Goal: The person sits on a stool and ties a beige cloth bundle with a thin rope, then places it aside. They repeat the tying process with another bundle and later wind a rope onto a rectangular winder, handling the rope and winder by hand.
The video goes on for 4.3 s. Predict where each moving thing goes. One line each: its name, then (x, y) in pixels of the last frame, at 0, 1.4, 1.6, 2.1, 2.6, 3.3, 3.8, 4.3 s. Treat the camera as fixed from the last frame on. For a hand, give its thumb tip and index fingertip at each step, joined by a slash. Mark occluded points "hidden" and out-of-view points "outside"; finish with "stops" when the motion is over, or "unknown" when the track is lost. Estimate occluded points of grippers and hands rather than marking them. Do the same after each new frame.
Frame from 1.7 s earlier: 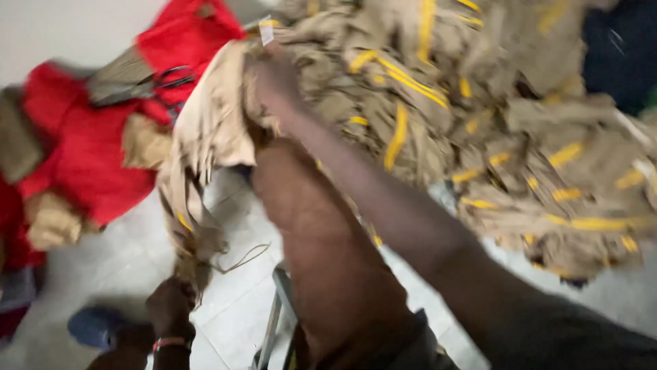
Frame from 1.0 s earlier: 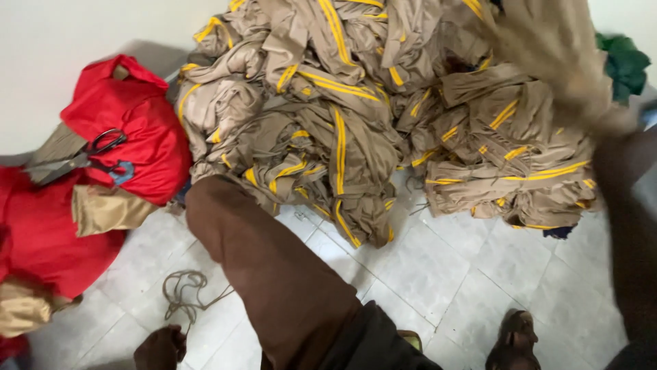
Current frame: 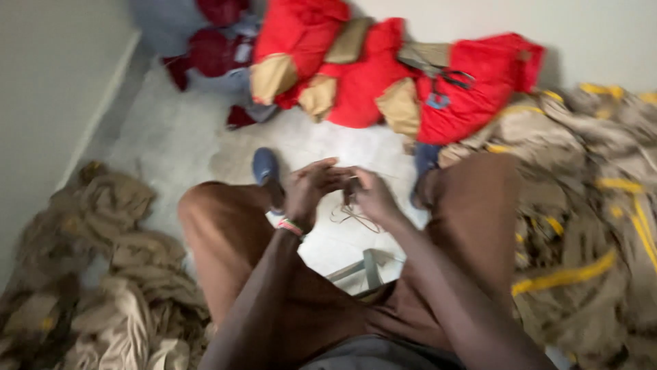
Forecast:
thin beige cord: (352, 214) (349, 215) (350, 214) (354, 216) (353, 217) (354, 209) (379, 221) (402, 182)
thin threading needle: hidden (355, 177) (354, 180) (358, 184) (356, 184) (409, 149) hidden hidden
left hand: (327, 166)/(338, 161) (355, 182)/(360, 182) (355, 185)/(359, 185) (355, 191)/(362, 191) (354, 191)/(358, 190) (355, 185)/(356, 179) (391, 189)/(390, 170) (381, 190)/(380, 187)
right hand: (351, 179)/(338, 171) (358, 173)/(356, 170) (355, 177)/(354, 173) (357, 179)/(356, 178) (354, 177)/(358, 179) (429, 135)/(424, 136) (395, 184)/(394, 197) (645, 229)/(638, 241)

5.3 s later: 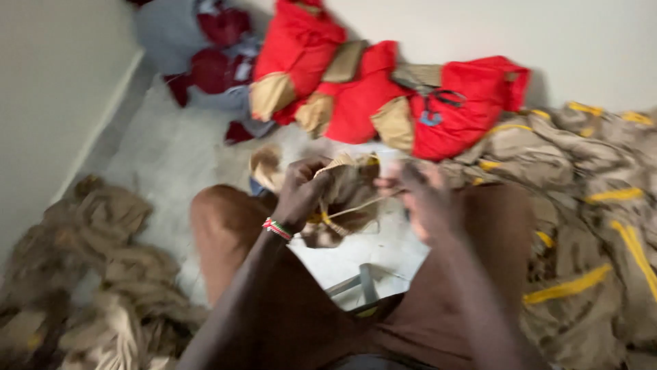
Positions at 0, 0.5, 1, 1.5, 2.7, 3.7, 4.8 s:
beige trousers with yellow stripes: (337, 197) (336, 212) (349, 234) (332, 230) (345, 238) (359, 238) (360, 222)
thin beige cord: (354, 209) (350, 225) (377, 230) (374, 246) hidden (315, 265) (330, 264)
left hand: (336, 178)/(349, 171) (309, 187)/(319, 193) (356, 223)/(369, 212) (349, 221)/(358, 194) (352, 212)/(357, 196) (358, 212)/(361, 201) (363, 189)/(358, 203)
right hand: (395, 166)/(402, 166) (378, 193)/(385, 184) (395, 167)/(410, 175) (387, 185)/(401, 216) (354, 206)/(361, 197) (364, 204)/(363, 195) (379, 159)/(363, 179)

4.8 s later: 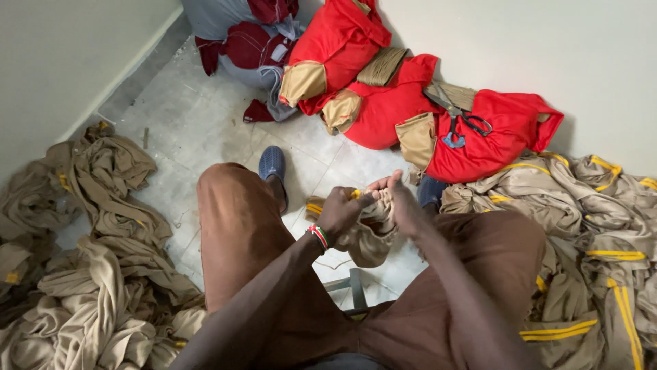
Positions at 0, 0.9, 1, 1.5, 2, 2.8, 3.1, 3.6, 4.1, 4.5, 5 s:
beige trousers with yellow stripes: (368, 228) (363, 216) (364, 221) (370, 223) (369, 224) (378, 222) (366, 212) (367, 235) (366, 234) (372, 221) (368, 234)
left hand: (376, 196)/(368, 209) (364, 185)/(363, 187) (361, 187)/(361, 187) (368, 200)/(370, 195) (348, 200)/(360, 191) (369, 191)/(363, 206) (364, 190)/(366, 204) (365, 210)/(371, 203) (374, 203)/(380, 202) (361, 203)/(370, 199) (370, 215)/(373, 220)
right hand: (402, 169)/(378, 186) (385, 194)/(385, 200) (388, 186)/(389, 192) (393, 195)/(393, 199) (387, 200)/(387, 196) (417, 184)/(412, 187) (402, 188)/(405, 175) (381, 198)/(382, 194) (378, 198)/(386, 193) (396, 198)/(400, 196) (392, 192)/(389, 213)

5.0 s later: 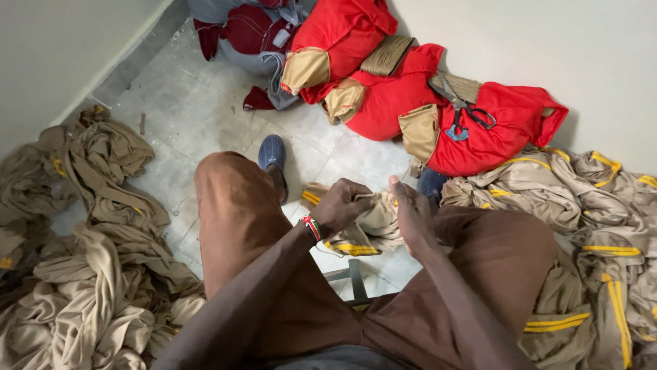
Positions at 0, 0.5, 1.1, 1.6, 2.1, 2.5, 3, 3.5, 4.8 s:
beige trousers with yellow stripes: (370, 226) (383, 219) (377, 195) (374, 213) (374, 227) (374, 207) (367, 228) (367, 218) (369, 202)
thin beige cord: (328, 252) (323, 230) (390, 215) hidden hidden hidden hidden hidden hidden
left hand: (372, 206)/(375, 212) (374, 196)/(368, 211) (359, 172)/(357, 197) (366, 182)/(369, 180) (383, 195)/(383, 192) (356, 186)/(363, 179) (369, 200)/(377, 192) (379, 195)/(379, 191) (354, 179)/(354, 189)
right hand: (395, 184)/(391, 205) (415, 180)/(405, 183) (442, 183)/(440, 165) (386, 175)/(396, 174) (386, 192)/(391, 187) (404, 188)/(405, 186) (376, 195)/(379, 191) (372, 186)/(377, 176) (429, 176)/(424, 182)

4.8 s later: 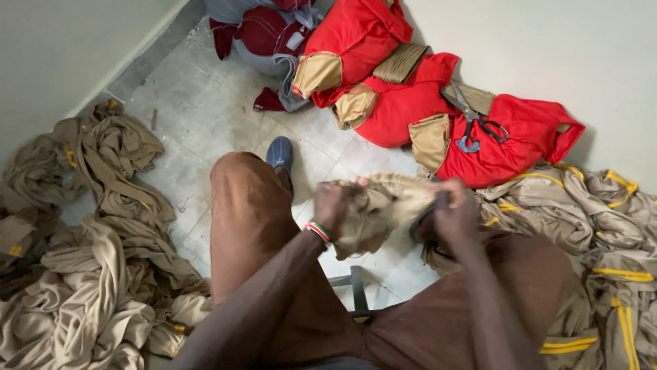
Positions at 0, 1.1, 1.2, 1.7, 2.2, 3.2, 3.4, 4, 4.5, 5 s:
beige trousers with yellow stripes: (378, 209) (391, 226) (390, 227) (391, 220) (384, 215) (378, 232) (383, 218) (372, 215) (375, 225) (378, 220)
left hand: (364, 185)/(363, 194) (388, 191)/(389, 187) (397, 197)/(397, 191) (389, 199)/(393, 194) (368, 198)/(383, 187) (387, 198)/(389, 193) (379, 189)/(379, 172) (388, 168)/(372, 167) (392, 173)/(393, 189) (401, 194)/(394, 172)
right hand: (440, 185)/(434, 190) (398, 186)/(404, 186) (384, 196)/(391, 180) (424, 189)/(424, 190) (415, 185)/(418, 188) (389, 191)/(385, 201) (403, 182)/(393, 190) (389, 176)/(377, 167) (402, 166)/(400, 170) (413, 167)/(390, 167)

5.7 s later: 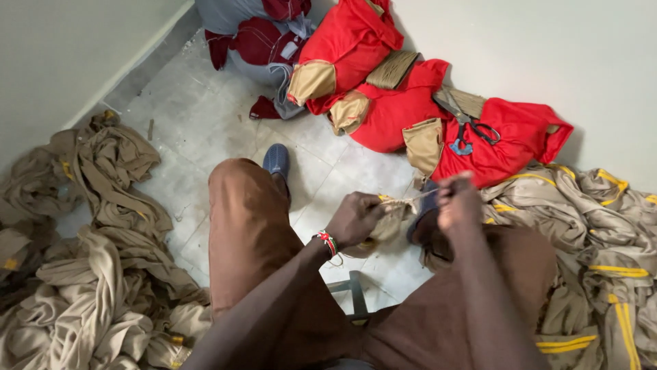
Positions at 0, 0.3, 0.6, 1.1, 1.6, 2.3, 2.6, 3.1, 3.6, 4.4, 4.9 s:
beige trousers with yellow stripes: (382, 221) (369, 221) (360, 224) (365, 217) (360, 226) (376, 221) (373, 220) (362, 202) (374, 201) (382, 165) (379, 176)
thin beige cord: (395, 206) (404, 192) (393, 190) (350, 245) (354, 249) (337, 250) (336, 248) (338, 241) (344, 234) (369, 196) (363, 217)
thin threading needle: (423, 194) (434, 186) (433, 190) hidden hidden hidden hidden hidden hidden hidden hidden
left hand: (388, 208)/(383, 219) (375, 194)/(368, 212) (355, 179)/(352, 197) (339, 191)/(337, 200) (375, 219)/(372, 224) (361, 183)/(364, 186) (372, 197)/(372, 175) (328, 159)/(322, 158) (316, 155)/(318, 157) (374, 150)/(380, 156) (355, 164)/(355, 171)
right hand: (460, 172)/(444, 180) (466, 171)/(449, 179) (472, 171)/(458, 177) (451, 174)/(440, 182) (370, 205)/(394, 205) (415, 204)/(429, 194) (398, 197)/(410, 191) (411, 203)/(414, 204) (432, 219)/(453, 221) (460, 143)/(487, 122) (465, 153)/(475, 145)

